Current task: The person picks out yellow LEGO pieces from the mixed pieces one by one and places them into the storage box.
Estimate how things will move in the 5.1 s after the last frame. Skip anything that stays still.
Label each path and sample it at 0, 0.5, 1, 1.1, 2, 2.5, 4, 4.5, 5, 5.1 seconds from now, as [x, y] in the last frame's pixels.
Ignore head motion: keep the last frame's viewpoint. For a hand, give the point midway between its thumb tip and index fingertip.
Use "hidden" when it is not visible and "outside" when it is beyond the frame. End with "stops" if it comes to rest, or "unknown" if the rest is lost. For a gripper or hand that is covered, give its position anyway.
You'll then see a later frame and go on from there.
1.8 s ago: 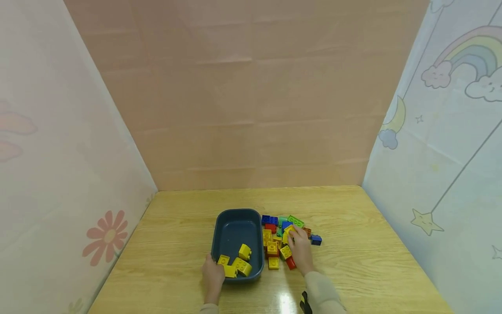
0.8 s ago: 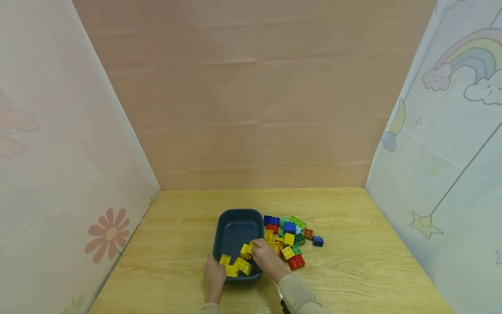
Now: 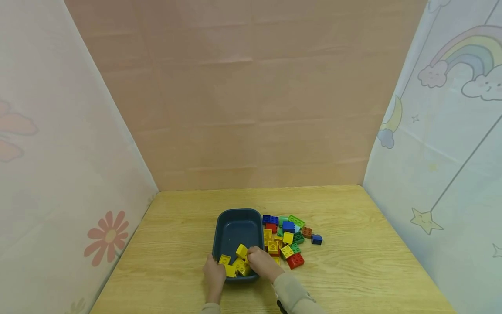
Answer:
dark yellow square LEGO brick: [273, 248] [273, 248] [272, 247] [272, 247] [271, 246] [271, 247] [245, 262] stops
right hand: [252, 266] [253, 266] [257, 248] [261, 245] [270, 251] [271, 250] [244, 266] stops

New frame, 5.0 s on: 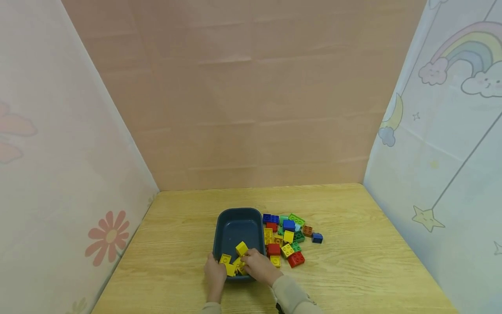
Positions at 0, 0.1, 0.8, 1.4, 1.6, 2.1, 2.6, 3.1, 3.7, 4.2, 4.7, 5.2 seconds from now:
yellow LEGO brick: [287, 250] [287, 250] hidden hidden hidden [285, 246] [264, 241] [248, 256] [248, 258] [248, 256] [251, 254] [253, 252]
right hand: [245, 270] [245, 267] [276, 246] [285, 251] [286, 252] [285, 248] [262, 243] [248, 264] [247, 267] [246, 268] [247, 264] [270, 243]

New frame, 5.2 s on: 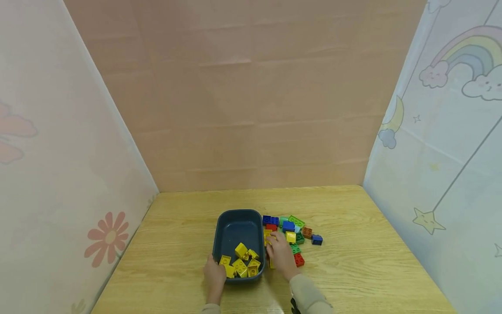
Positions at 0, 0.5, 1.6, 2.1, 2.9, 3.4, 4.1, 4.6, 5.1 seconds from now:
yellow rectangular LEGO brick: [291, 237] [290, 235] [287, 238] [281, 230] [258, 243] [253, 254] stops
right hand: [270, 245] [288, 238] [292, 243] [285, 237] [261, 250] [253, 265] [254, 269] [264, 251] [273, 259]

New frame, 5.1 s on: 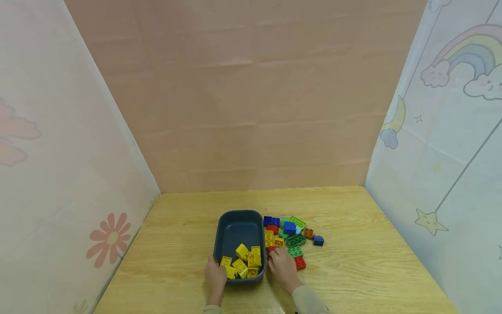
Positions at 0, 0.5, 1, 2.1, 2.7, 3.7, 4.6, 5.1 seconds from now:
dark yellow square LEGO brick: hidden [274, 263] [273, 261] [254, 246] stops
right hand: [273, 261] [275, 270] [275, 269] [258, 252] [260, 258] [280, 244] [283, 252] [282, 240]

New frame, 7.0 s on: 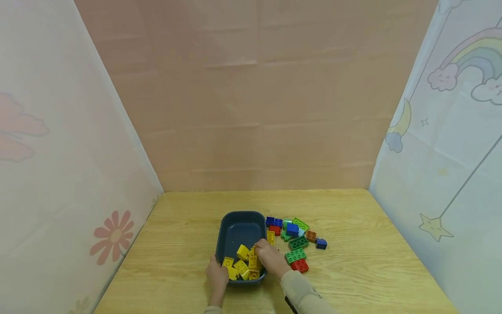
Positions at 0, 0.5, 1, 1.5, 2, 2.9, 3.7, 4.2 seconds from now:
long dark yellow LEGO brick: [271, 237] [271, 237] [270, 239] [271, 240] [272, 241] [256, 229] [249, 235] [250, 236]
right hand: [261, 255] [272, 235] [275, 242] [272, 243] [274, 245] [256, 236] [253, 254] [271, 256]

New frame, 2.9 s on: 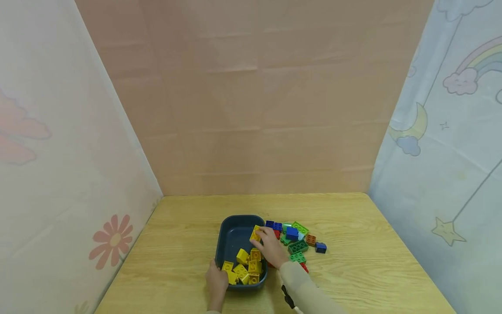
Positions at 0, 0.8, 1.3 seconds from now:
right hand: [256, 240] [252, 258] [271, 260]

